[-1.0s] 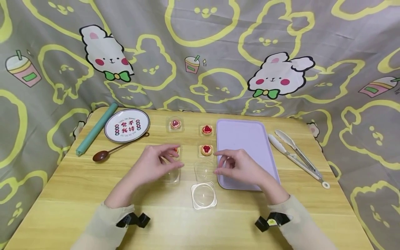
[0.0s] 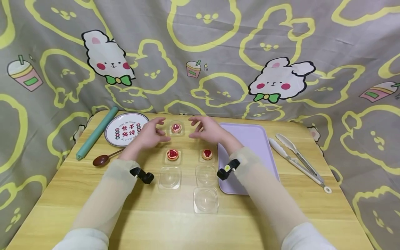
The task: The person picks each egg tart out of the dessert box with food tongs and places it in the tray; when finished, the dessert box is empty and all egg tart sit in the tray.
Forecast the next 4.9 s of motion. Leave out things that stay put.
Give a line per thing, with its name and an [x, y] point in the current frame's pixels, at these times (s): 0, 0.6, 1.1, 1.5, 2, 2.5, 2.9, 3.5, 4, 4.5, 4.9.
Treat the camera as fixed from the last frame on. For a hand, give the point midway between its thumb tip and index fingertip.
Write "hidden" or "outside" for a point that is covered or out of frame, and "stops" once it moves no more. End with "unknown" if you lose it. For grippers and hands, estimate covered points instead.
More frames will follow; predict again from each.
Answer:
clear plastic dome lid: [177, 128] [177, 128] [176, 127] [176, 128] [177, 127] [175, 127] [178, 127] [181, 126] [187, 137] [197, 150] [204, 157]
left hand: [167, 128] [171, 127] [171, 127] [172, 131] [172, 131] [172, 131] [173, 130] [168, 127] [182, 137] [189, 151] [193, 159]
right hand: [188, 128] [180, 125] [179, 127] [179, 130] [179, 129] [178, 129] [179, 128] [183, 127] [191, 136] [199, 150] [208, 157]

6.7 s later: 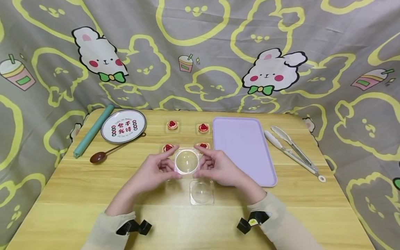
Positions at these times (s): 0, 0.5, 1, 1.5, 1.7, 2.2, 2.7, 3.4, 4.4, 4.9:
clear plastic dome lid: [186, 161] [171, 180] [167, 195] [165, 198] stops
left hand: [180, 162] [163, 182] [159, 198] [158, 201] [158, 201] [156, 195] [161, 183] [185, 152] [202, 145] [202, 146]
right hand: [193, 161] [179, 180] [175, 197] [172, 202] [172, 201] [178, 192] [197, 179] [250, 154] [297, 149] [295, 153]

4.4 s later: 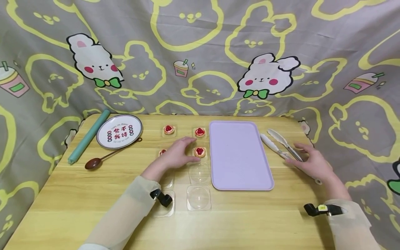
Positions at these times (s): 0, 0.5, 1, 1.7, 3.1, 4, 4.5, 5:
white and steel food tongs: [289, 153] [290, 154] [291, 154] [294, 148] [254, 139] [226, 145] [221, 144] [220, 145]
right hand: [292, 152] [291, 156] [290, 156] [295, 152] [254, 143] [226, 146] [223, 146] [222, 148]

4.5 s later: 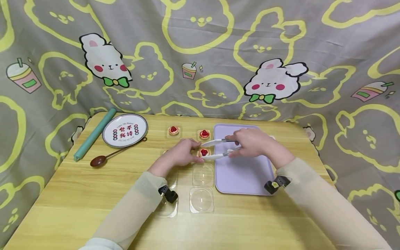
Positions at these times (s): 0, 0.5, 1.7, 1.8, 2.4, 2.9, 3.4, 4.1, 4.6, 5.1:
white and steel food tongs: [228, 146] [227, 147] [245, 142] [247, 141] [260, 142] [258, 143] [258, 142] [261, 140] [261, 137] [253, 133]
egg tart with red topping: [204, 153] [204, 152] [218, 142] [222, 140] [236, 140] stops
left hand: [203, 153] [203, 153] [202, 153] [202, 152] [203, 152] [203, 152] [202, 147] [200, 131] [203, 130] [204, 129]
right hand: [228, 149] [227, 151] [245, 143] [248, 143] [261, 143] [259, 144] [259, 144] [264, 142] [262, 138] [253, 133]

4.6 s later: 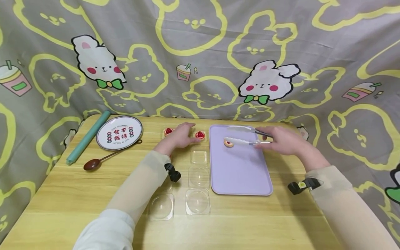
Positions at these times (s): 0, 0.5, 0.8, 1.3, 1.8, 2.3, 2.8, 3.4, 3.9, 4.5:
white and steel food tongs: [256, 138] [247, 134] [243, 132] [236, 130] [227, 130] [222, 130] [219, 128] [219, 128] [225, 127] [251, 128]
egg tart with red topping: [200, 135] [200, 135] [200, 135] [200, 135] [200, 135] [200, 135] [200, 135] [200, 133] [204, 129] [226, 127]
right hand: [257, 138] [248, 134] [244, 132] [236, 130] [226, 131] [222, 130] [221, 130] [221, 132] [225, 128] [252, 130]

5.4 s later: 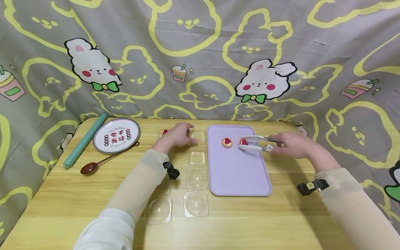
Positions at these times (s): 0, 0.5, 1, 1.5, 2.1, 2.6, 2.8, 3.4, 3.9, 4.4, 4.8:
white and steel food tongs: [268, 144] [268, 144] [270, 140] [264, 140] [247, 143] [235, 146] [230, 148] [219, 149] [208, 151] [195, 152] [188, 152]
left hand: [196, 134] [196, 134] [194, 132] [184, 134] [171, 146] [162, 154] [161, 156] stops
right hand: [269, 148] [270, 145] [273, 142] [265, 141] [249, 144] [236, 148] [231, 149] [219, 151] [207, 153] [195, 153] [187, 153]

